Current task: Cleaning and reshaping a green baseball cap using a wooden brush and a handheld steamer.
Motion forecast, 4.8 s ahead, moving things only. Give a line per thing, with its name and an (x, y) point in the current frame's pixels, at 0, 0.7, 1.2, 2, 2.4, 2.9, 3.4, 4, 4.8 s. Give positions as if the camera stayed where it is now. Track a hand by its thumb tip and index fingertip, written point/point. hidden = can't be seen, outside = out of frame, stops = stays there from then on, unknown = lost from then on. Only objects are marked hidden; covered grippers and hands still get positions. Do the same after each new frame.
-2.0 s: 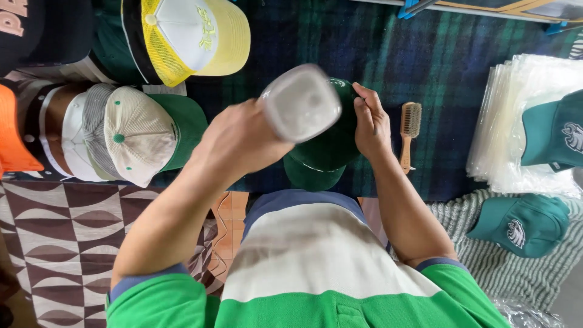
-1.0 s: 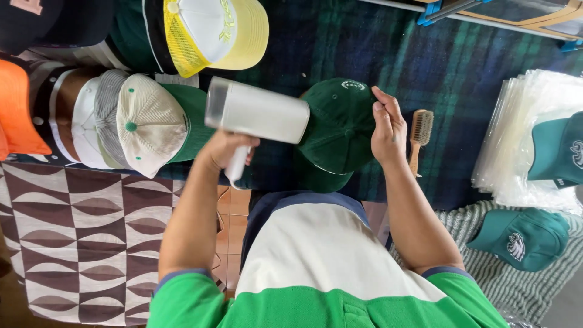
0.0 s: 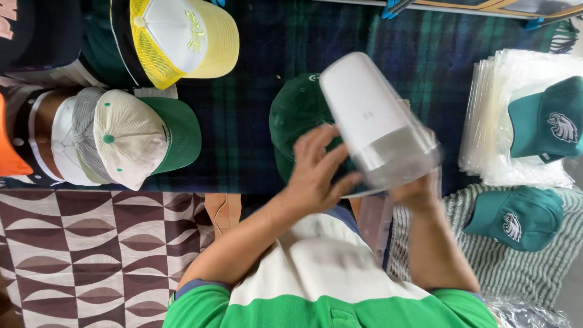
white handheld steamer: (375, 123) (362, 87) (340, 38) (356, 82) (356, 33) (411, 102) (365, 53) (398, 103) (371, 50)
dark green baseball cap: (297, 114) (327, 133) (329, 123) (327, 122) (329, 115) (332, 116) (335, 126) stops
left hand: (353, 178)/(344, 134) (336, 138)/(309, 107) (341, 134)/(305, 101) (340, 132)/(304, 102) (338, 131)/(304, 101) (338, 130)/(305, 87) (341, 127)/(303, 80) stops
right hand: (368, 177)/(381, 149) (380, 125)/(388, 98) (364, 67)/(364, 44) (376, 115)/(385, 97) (384, 34)/(381, 49) (424, 120)/(414, 123) (373, 95)/(384, 64) (410, 117)/(400, 122) (401, 67)/(403, 66)

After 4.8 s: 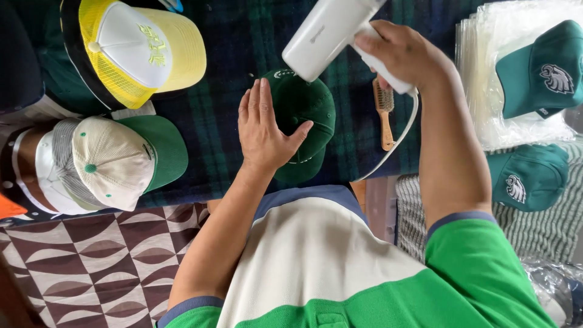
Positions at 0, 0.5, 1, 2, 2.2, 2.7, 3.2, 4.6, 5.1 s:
white handheld steamer: (330, 35) (378, 127) (356, 74) (355, 173) (366, 169) (295, 193) (240, 188) (257, 180) (357, 180)
left hand: (313, 120)/(265, 79) (290, 106)/(268, 72) (261, 82)/(272, 73) (252, 139)/(264, 138) (260, 151)/(270, 152) (260, 156)/(269, 159) (247, 161)/(272, 158) (264, 159)/(269, 156) (261, 158)/(267, 156)
right hand: (362, 49)/(368, 45) (384, 145)/(377, 142) (366, 111)/(371, 85) (362, 193)/(379, 193) (373, 191)/(382, 205) (315, 213)/(320, 194) (268, 202)/(268, 176) (282, 198)/(299, 181) (366, 195)/(379, 193)

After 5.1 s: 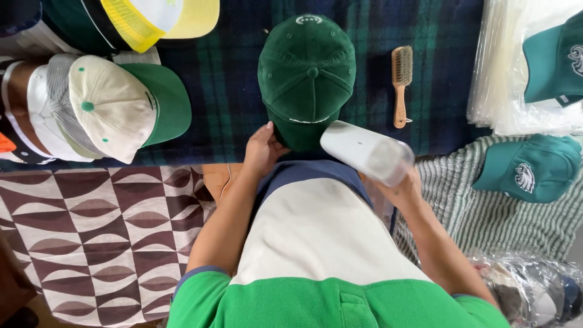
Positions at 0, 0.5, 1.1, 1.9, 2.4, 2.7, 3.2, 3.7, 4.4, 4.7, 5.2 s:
white handheld steamer: (366, 153) (371, 131) (371, 145) (411, 80) (402, 99) (379, 9) (393, 35) (406, 19) (374, 42) (251, 35) outside
dark green baseball cap: (307, 80) (309, 82) (306, 84) (315, 76) (311, 81) (325, 77) (322, 65) (324, 72) (291, 65) (307, 83) (299, 98)
left hand: (268, 120)/(275, 120) (310, 17)/(315, 12) (298, 17)/(310, 14) (295, 52)/(288, 22) (272, 44)/(272, 31) (311, 76)/(288, 40) (311, 74)/(298, 41) (309, 71)/(298, 38) (353, 111)/(349, 66) (249, 78)/(242, 54) (342, 37)/(322, 37)
right hand: (375, 169)/(388, 168) (370, 142)/(376, 133) (346, 146)/(374, 119) (395, 106)/(389, 132) (393, 120)/(387, 139) (373, 58)/(400, 45) (400, 54)/(392, 71) (402, 52)/(399, 67) (350, 98)/(351, 86) (314, 83)/(342, 41) (313, 83)/(352, 41)

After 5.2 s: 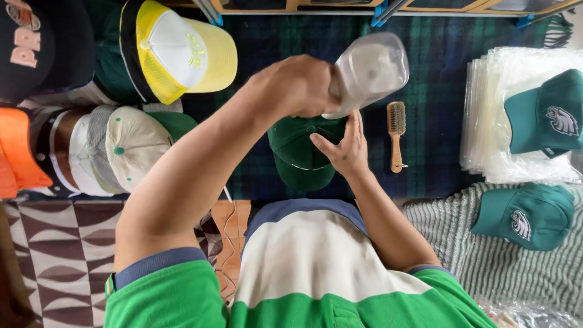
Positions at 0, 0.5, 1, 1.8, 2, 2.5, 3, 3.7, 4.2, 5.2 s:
white handheld steamer: (366, 75) (222, 81) (218, 111) stops
dark green baseball cap: (303, 146) (311, 132) (312, 131) (313, 137) (313, 138) (311, 134) (313, 133) (314, 134) (313, 132) (309, 131)
wooden brush: (396, 132) (396, 132) (397, 127) (299, 60) (323, 50) (313, 55) (342, 90) (350, 73) (371, 115) (350, 144)
left hand: (337, 109)/(322, 106) (234, 103)/(229, 106) (224, 127)/(229, 135) (290, 166)/(288, 160) (288, 168)/(287, 164) (287, 165)/(284, 161) (297, 111)/(296, 91) (290, 97)/(291, 85) stops
right hand: (315, 136)/(350, 101) (322, 136)/(355, 100) (392, 146)/(404, 140) (339, 90)/(337, 84) (354, 78)/(351, 66) (348, 79)/(345, 73) (361, 103)/(360, 100) (352, 117)/(351, 105) (359, 156)/(360, 141) (354, 162)/(357, 150)

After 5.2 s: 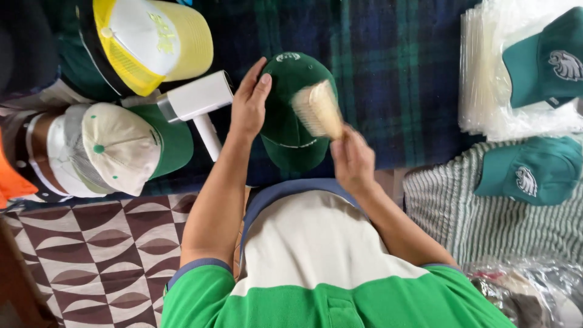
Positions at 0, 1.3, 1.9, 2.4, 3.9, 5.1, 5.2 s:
wooden brush: (321, 111) (371, 94) (290, 128) (251, 138) (243, 123) (258, 58) (227, 84)
left hand: (269, 76)/(265, 61) (248, 74)/(256, 73) (301, 148)/(286, 135) (264, 158)/(256, 148) (239, 143)/(246, 145) (243, 77)/(237, 85) (223, 91)/(215, 103)
right hand: (343, 136)/(346, 123) (369, 123)/(369, 119) (338, 116)/(332, 105) (324, 92)/(320, 78) (322, 91)/(318, 77) (329, 89)/(326, 79) (327, 92)/(326, 85)

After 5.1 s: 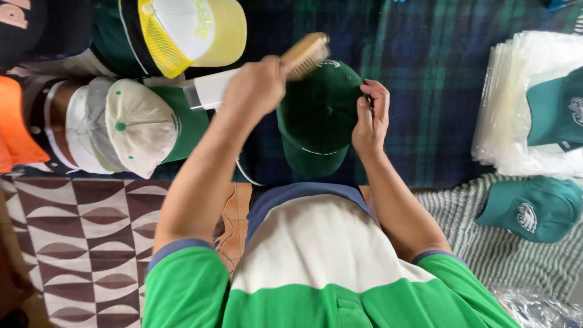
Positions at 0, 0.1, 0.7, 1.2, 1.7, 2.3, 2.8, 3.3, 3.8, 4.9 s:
dark green baseball cap: (321, 117) (323, 115) (324, 112) (321, 113) (323, 112) (324, 116) (330, 78) (332, 33) (343, 53) (314, 137)
wooden brush: (303, 56) (265, 77) (291, 171) (355, 162) (414, 125) (395, 123) stops
left hand: (282, 72)/(272, 80) (256, 83)/(245, 94) (253, 167)/(262, 157) (284, 135)/(288, 138) (283, 134)/(287, 139) (279, 117)/(276, 104) (286, 78)/(285, 59) (286, 29)/(286, 26) (290, 63)/(288, 56) (284, 119)/(292, 111)
right hand: (364, 98)/(363, 88) (363, 101)/(364, 94) (315, 184)/(313, 173) (366, 179)/(370, 173) (410, 153)/(416, 146) (370, 113)/(365, 97) (385, 73)/(365, 62) (384, 22)/(366, 24) (403, 59)/(400, 52) (349, 118)/(339, 111)

